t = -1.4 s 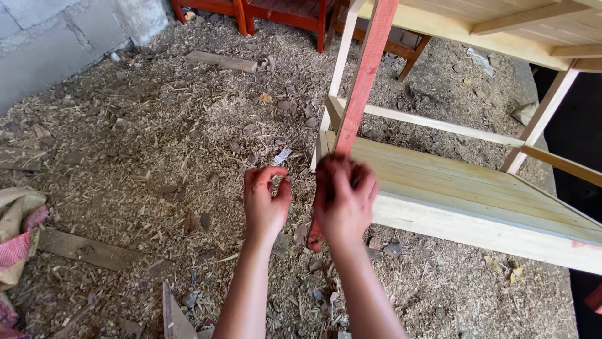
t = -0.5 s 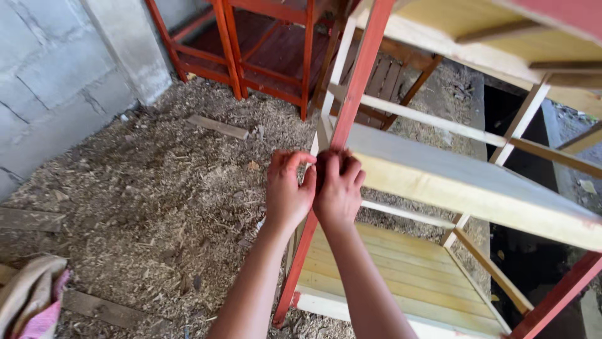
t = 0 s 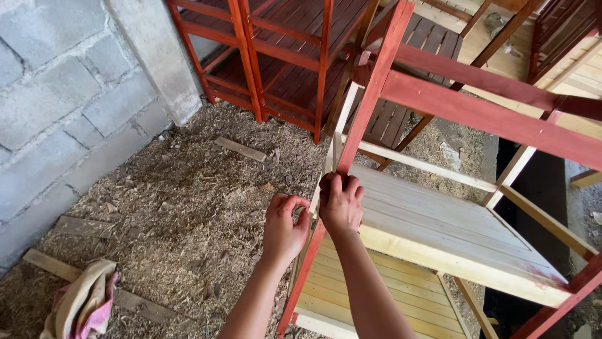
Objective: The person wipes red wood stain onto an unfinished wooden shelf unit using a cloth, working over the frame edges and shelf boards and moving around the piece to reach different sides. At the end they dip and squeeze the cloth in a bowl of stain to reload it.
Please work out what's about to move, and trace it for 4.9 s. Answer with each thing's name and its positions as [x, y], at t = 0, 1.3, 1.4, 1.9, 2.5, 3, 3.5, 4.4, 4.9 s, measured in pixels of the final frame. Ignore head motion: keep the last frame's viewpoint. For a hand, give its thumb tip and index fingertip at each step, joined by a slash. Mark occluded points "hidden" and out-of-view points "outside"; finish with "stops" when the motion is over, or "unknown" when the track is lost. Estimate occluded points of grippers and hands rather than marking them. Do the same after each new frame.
red-brown stain-soaked cloth: [332, 186] [342, 232] [348, 250] [328, 243] [467, 299] [333, 249] [404, 273] [527, 314] [441, 283]
left hand: [306, 210]/[304, 205] [321, 184]/[321, 179] [318, 192]/[318, 187] [307, 232]/[308, 226] [314, 244]/[315, 240] [296, 231]/[298, 224] [306, 240]/[310, 232] [412, 270]/[416, 260] [445, 271]/[451, 263]
right hand: [323, 192]/[330, 181] [346, 224]/[355, 209] [353, 235]/[368, 224] [319, 254]/[322, 237] [479, 286]/[505, 300] [324, 251]/[332, 242] [407, 269]/[414, 269] [537, 311]/[561, 314] [428, 285]/[436, 271]

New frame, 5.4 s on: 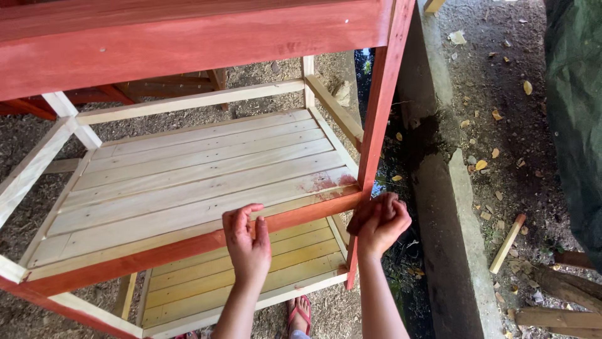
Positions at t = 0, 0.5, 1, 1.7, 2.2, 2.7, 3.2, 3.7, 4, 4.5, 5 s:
red-brown stain-soaked cloth: [370, 212] [345, 212] [341, 211] [333, 209] [159, 244] [63, 259] [132, 243] [174, 244] [162, 253] outside outside
left hand: [260, 218]/[259, 209] [279, 218]/[280, 209] [261, 229]/[261, 219] [174, 252]/[173, 243] [72, 297]/[67, 288] [19, 335]/[9, 326] [109, 267]/[128, 252] [125, 235]/[199, 223] [113, 257]/[147, 223] outside/[35, 302] outside
right hand: [379, 204]/[395, 199] [347, 207]/[360, 197] [356, 196]/[373, 191] [340, 197]/[354, 196] [161, 247]/[158, 240] [67, 275]/[54, 254] [116, 243]/[122, 214] [168, 259]/[184, 247] [193, 255]/[208, 221] [117, 333]/[139, 266] [106, 324]/[113, 318]

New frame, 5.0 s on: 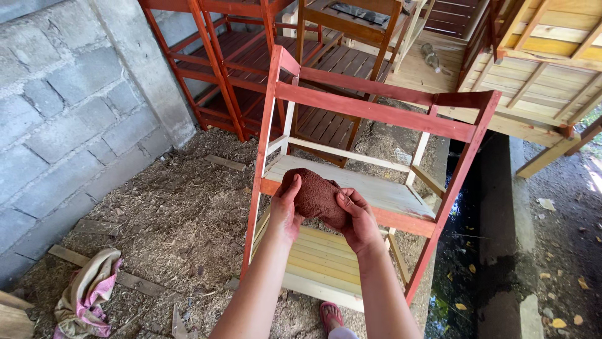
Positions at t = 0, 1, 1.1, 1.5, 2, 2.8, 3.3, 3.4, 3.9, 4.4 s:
red-brown stain-soaked cloth: [317, 198] [312, 168] [311, 166] [311, 164] [294, 145] [284, 138] stops
left hand: [297, 177]/[302, 170] [297, 139]/[295, 151] [298, 135]/[295, 148] [290, 143]/[292, 152] [260, 139]/[260, 137] [270, 130]/[269, 126] [265, 134]/[266, 131] [263, 136]/[263, 132] stops
right hand: [341, 195]/[341, 196] [337, 155]/[307, 158] [337, 154]/[304, 159] [341, 146]/[306, 147] [299, 141]/[304, 141] [282, 135]/[287, 131] [279, 136]/[287, 126] [281, 137]/[288, 126] [283, 132]/[288, 128] [281, 135]/[286, 131]

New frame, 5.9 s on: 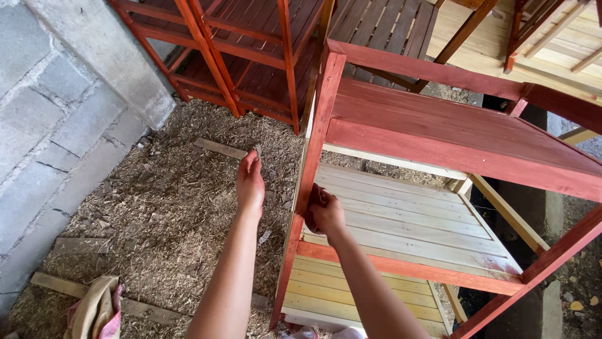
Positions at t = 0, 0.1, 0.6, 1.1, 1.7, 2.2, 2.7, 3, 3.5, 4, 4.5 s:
red-brown stain-soaked cloth: [315, 206] [319, 194] [315, 206] [321, 171] [320, 168] [320, 170] [306, 223] [309, 215] [306, 242] [323, 232] [318, 249]
left hand: [256, 150]/[256, 140] [258, 153]/[258, 142] [284, 165]/[286, 156] [289, 177]/[295, 170] [295, 181]/[297, 169] [290, 187]/[291, 175] [295, 194]/[295, 184] [289, 198]/[289, 190] [287, 208]/[286, 198] [281, 211]/[280, 200] [284, 214]/[284, 203]
right hand: [308, 202]/[313, 186] [313, 190]/[314, 177] [312, 202]/[311, 183] [315, 168]/[314, 155] [306, 178]/[325, 149] [316, 171]/[320, 153] [294, 230]/[305, 206] [294, 221]/[303, 200] [287, 225]/[296, 228] [319, 228]/[321, 218] [315, 247]/[315, 235]

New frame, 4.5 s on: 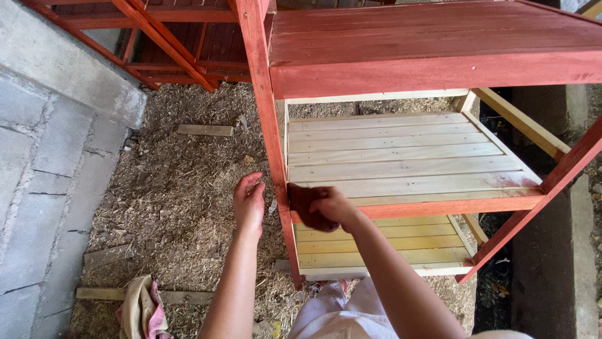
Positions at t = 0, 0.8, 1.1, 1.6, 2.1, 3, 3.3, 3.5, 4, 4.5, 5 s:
red-brown stain-soaked cloth: [310, 206] [320, 210] [322, 212] [362, 256] [336, 275] [304, 232] [301, 234] [313, 232] [301, 233] [302, 246] [301, 247]
left hand: [264, 179]/[261, 168] [265, 183]/[264, 171] [292, 195]/[296, 197] [356, 249]/[349, 240] [316, 260]/[313, 263] [284, 259]/[274, 245] [287, 255]/[278, 242] [279, 258]/[272, 246] [280, 253]/[271, 241] [280, 258]/[274, 244] [278, 272]/[272, 257]
right hand: [306, 205]/[305, 192] [322, 210]/[315, 195] [334, 202]/[321, 195] [380, 252]/[381, 220] [350, 277]/[339, 255] [298, 234]/[302, 218] [301, 239]/[303, 220] [308, 229]/[312, 218] [297, 239]/[301, 224] [299, 258]/[301, 243] [300, 260]/[307, 240]

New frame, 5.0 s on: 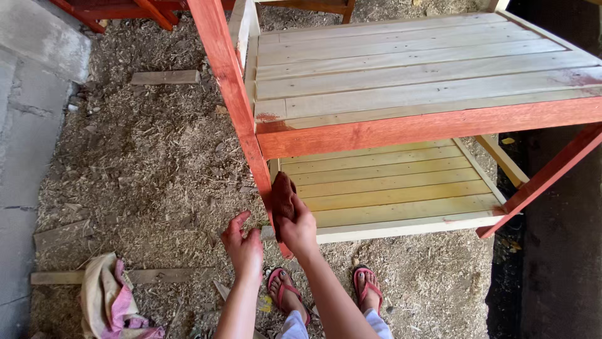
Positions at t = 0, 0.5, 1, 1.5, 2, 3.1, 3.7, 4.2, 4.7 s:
red-brown stain-soaked cloth: [283, 200] [292, 227] [295, 236] [291, 218] [319, 232] [469, 204] [457, 144] [492, 95] [502, 83]
left hand: [255, 233]/[247, 215] [259, 243]/[250, 225] [261, 248]/[254, 230] [264, 248]/[256, 233] [293, 232]/[290, 219] [464, 168]/[427, 158] [456, 88]/[431, 100] outside/[466, 30] [471, 11]/[477, 39]
right hand: [282, 215]/[291, 190] [287, 231]/[290, 210] [294, 240]/[294, 231] [282, 229]/[295, 208] [316, 242]/[313, 214] [524, 180]/[500, 173] [506, 113]/[472, 109] outside/[477, 66] outside/[470, 54]

